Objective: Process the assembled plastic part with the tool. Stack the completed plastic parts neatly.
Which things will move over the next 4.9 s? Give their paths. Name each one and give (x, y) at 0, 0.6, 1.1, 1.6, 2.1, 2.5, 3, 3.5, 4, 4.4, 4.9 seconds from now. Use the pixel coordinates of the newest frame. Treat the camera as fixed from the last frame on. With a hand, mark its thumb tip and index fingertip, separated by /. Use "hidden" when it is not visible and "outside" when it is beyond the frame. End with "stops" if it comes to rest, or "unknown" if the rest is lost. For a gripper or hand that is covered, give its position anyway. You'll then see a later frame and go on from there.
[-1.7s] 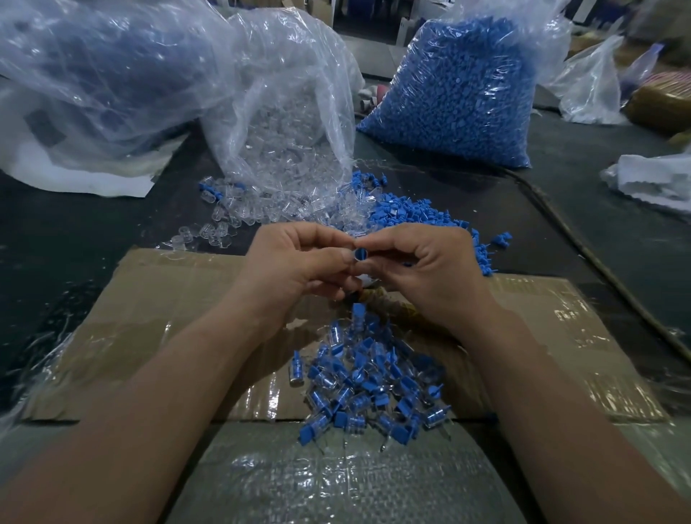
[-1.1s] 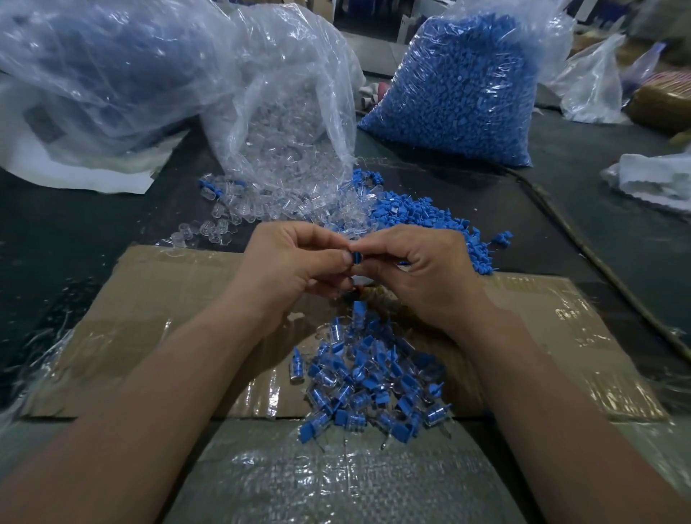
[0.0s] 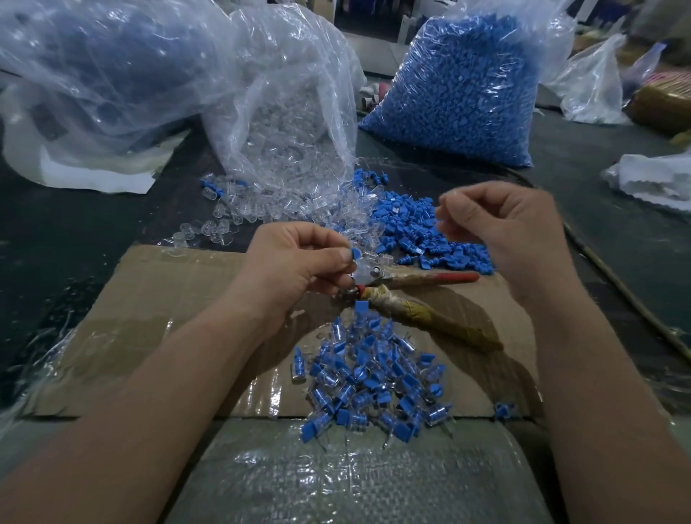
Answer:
pliers with taped handles: (402, 294) (401, 287) (400, 236) (388, 251) (384, 250) (380, 251) (396, 260) (401, 285) (406, 297) (404, 302) (404, 302)
small blue and clear plastic part: (354, 254) (344, 246) (325, 226) (326, 223) (326, 222) (320, 220) (330, 219) (386, 328) hidden hidden hidden
left hand: (350, 259)/(351, 253) (339, 253)/(341, 246) (322, 233)/(323, 226) (318, 232)/(321, 223) (320, 231)/(323, 224) (316, 228)/(321, 223) (327, 227)/(323, 219) (378, 332)/(385, 322) (284, 236)/(286, 211) (295, 242)/(294, 233) (326, 234)/(316, 227)
right hand: (442, 201)/(439, 201) (403, 310)/(398, 277) (409, 266)/(409, 244) (390, 275)/(390, 253) (386, 276)/(385, 258) (381, 278)/(384, 265) (400, 278)/(395, 255) (386, 322)/(386, 264) (388, 281)/(391, 268) (435, 244)/(414, 233) (416, 238)/(413, 234)

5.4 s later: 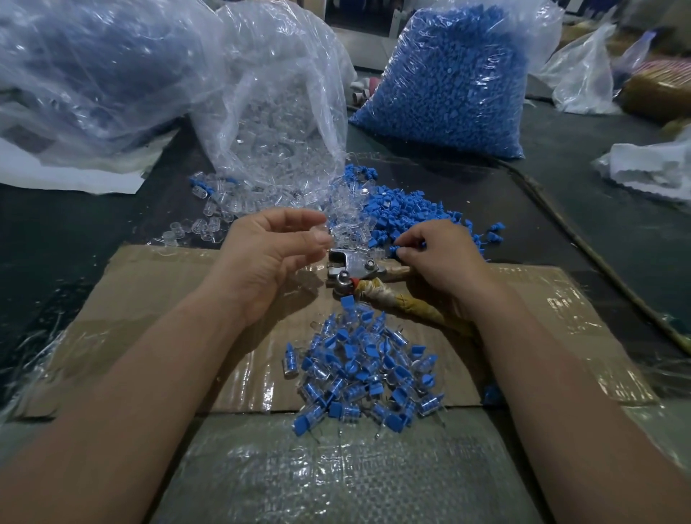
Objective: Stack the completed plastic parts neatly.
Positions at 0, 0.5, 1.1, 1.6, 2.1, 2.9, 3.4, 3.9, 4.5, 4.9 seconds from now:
pliers with taped handles: (395, 288) (395, 288) (395, 288) (395, 288) (395, 288) (395, 288) (395, 288) (390, 284) (394, 226) (376, 238)
small blue and clear plastic part: (393, 250) (363, 233) (351, 241) (351, 240) (350, 246) (350, 245) (343, 239) (332, 231) (320, 219) (317, 214)
clear plastic shell: (323, 229) (339, 236) (345, 244) hidden hidden hidden hidden hidden hidden hidden
left hand: (329, 246)/(328, 226) (348, 261)/(349, 231) (359, 269)/(352, 240) (345, 254)/(348, 242) (347, 258)/(344, 246) (349, 252)/(345, 250) (340, 243)/(337, 239) (330, 244)/(329, 237) (316, 227)/(316, 223) (314, 223)/(312, 218)
right hand: (396, 244)/(391, 238) (361, 239)/(366, 228) (349, 250)/(351, 243) (347, 246)/(343, 222) (343, 256)/(340, 223) (346, 250)/(344, 223) (406, 281)/(400, 246) (394, 302)/(388, 273) (386, 244)/(403, 236) (365, 257)/(380, 241)

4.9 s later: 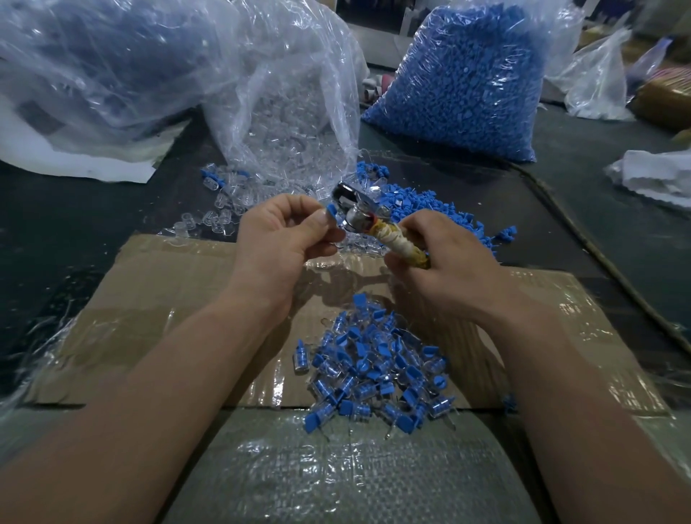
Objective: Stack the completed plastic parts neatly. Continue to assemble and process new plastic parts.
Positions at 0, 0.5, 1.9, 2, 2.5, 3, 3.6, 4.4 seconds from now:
pliers with taped handles: (394, 236) (389, 240) (402, 267) (402, 271) (413, 287) (412, 290) stops
small blue and clear plastic part: (331, 210) (330, 209) (356, 245) (368, 279) hidden hidden hidden hidden
left hand: (329, 219)/(327, 213) (330, 218)/(331, 214) (343, 251)/(351, 246) (357, 281)/(364, 272) (297, 221)/(304, 209) (319, 246)/(332, 224) (323, 243)/(331, 237) (326, 246)/(335, 236)
right hand: (378, 255)/(394, 239) (373, 261)/(387, 250) (379, 296)/(392, 262) (378, 301)/(391, 263) (383, 278)/(391, 267) stops

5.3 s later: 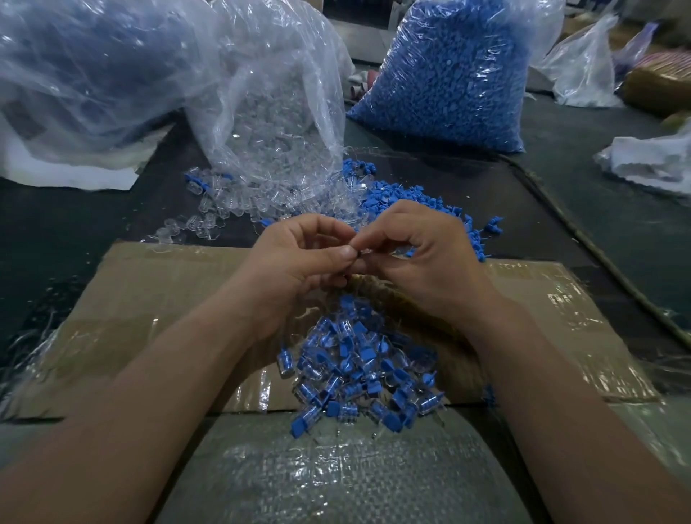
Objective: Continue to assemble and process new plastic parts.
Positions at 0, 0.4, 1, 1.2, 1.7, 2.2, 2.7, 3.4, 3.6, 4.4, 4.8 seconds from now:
pliers with taped handles: (391, 293) (391, 293) (391, 293) (391, 293) (391, 293) (391, 293) (391, 293) (391, 293) (391, 293) (391, 284) (394, 252)
small blue and clear plastic part: (357, 253) (347, 260) (358, 247) (356, 246) (356, 245) (356, 245) (355, 246) (358, 248) (357, 249) (341, 235) (325, 220)
left hand: (357, 263)/(357, 243) (349, 249)/(357, 233) (357, 265)/(358, 241) (355, 261)/(358, 237) (364, 257)/(363, 238) (364, 252)/(362, 240) (355, 254)/(348, 246) (355, 259)/(351, 247) (355, 260)/(351, 250) (343, 244)/(338, 235) (326, 231)/(322, 223)
right hand: (349, 260)/(345, 241) (350, 265)/(352, 254) (362, 248)/(366, 244) (356, 251)/(364, 247) (356, 256)/(361, 229) (359, 257)/(351, 232) (345, 261)/(342, 227) (351, 257)/(344, 223) (351, 259)/(344, 226) (389, 310)/(385, 264) (405, 266)/(402, 252)

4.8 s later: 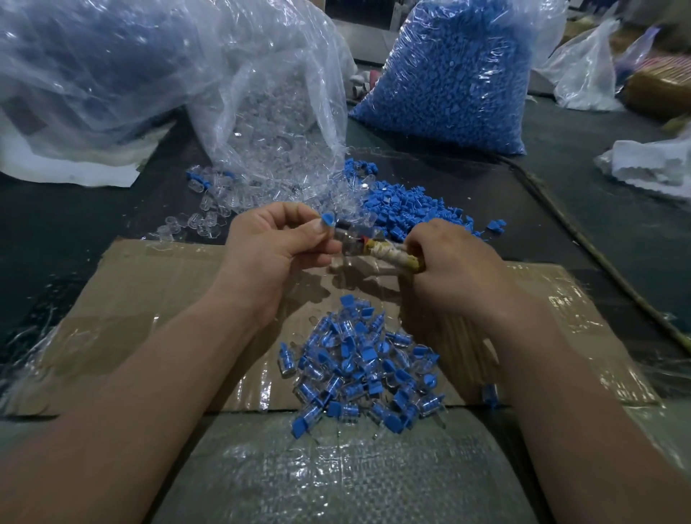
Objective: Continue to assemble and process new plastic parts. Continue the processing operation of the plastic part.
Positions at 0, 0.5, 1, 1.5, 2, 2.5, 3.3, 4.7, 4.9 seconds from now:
pliers with taped handles: (395, 253) (382, 229) (376, 238) (372, 239) (392, 246) (387, 278) (392, 294) stops
small blue and clear plastic part: (327, 219) (319, 210) (317, 208) (314, 207) (365, 256) hidden hidden hidden hidden
small blue and clear plastic part: hidden hidden hidden hidden hidden hidden hidden (412, 220) (390, 220)
left hand: (328, 231)/(324, 223) (325, 220)/(318, 213) (322, 214)/(320, 209) (317, 214)/(315, 209) (355, 254)/(363, 249) (332, 236)/(342, 236) (315, 242)/(331, 231) (337, 234)/(338, 226) (338, 240)/(343, 228)
right hand: (406, 267)/(404, 253) (371, 250)/(381, 232) (365, 258)/(372, 247) (365, 258)/(373, 246) (388, 262)/(388, 243) (369, 312)/(369, 255) (431, 215)/(432, 224) (407, 221)/(399, 208) (382, 236)/(379, 200)

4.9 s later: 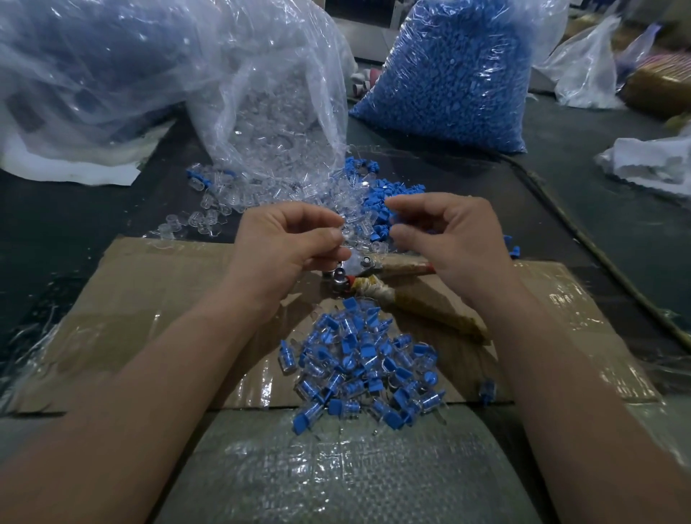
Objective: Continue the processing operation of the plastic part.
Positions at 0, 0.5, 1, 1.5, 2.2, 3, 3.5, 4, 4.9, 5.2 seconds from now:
pliers with taped handles: (396, 285) (396, 285) (396, 285) (396, 285) (396, 285) (396, 285) (396, 285) (396, 285) (399, 239) (398, 218)
small blue and clear plastic part: (391, 217) (360, 231) (355, 237) (358, 234) (359, 242) (361, 241) (358, 242) (345, 228) (319, 204) (317, 201)
left hand: (339, 237)/(344, 226) (345, 239)/(348, 226) (358, 246)/(356, 229) (356, 242)/(359, 232) (359, 252)/(354, 241) (360, 253)/(353, 239) (356, 249)/(352, 240) (345, 237)/(339, 231) (318, 213)/(316, 207) (315, 209)/(312, 202)
right hand: (383, 234)/(380, 197) (355, 243)/(358, 229) (343, 249)/(350, 237) (346, 243)/(352, 218) (350, 250)/(352, 209) (360, 243)/(353, 224) (356, 246)/(349, 223) (387, 259)/(384, 231) (412, 254)/(407, 244) (387, 236)/(404, 225)

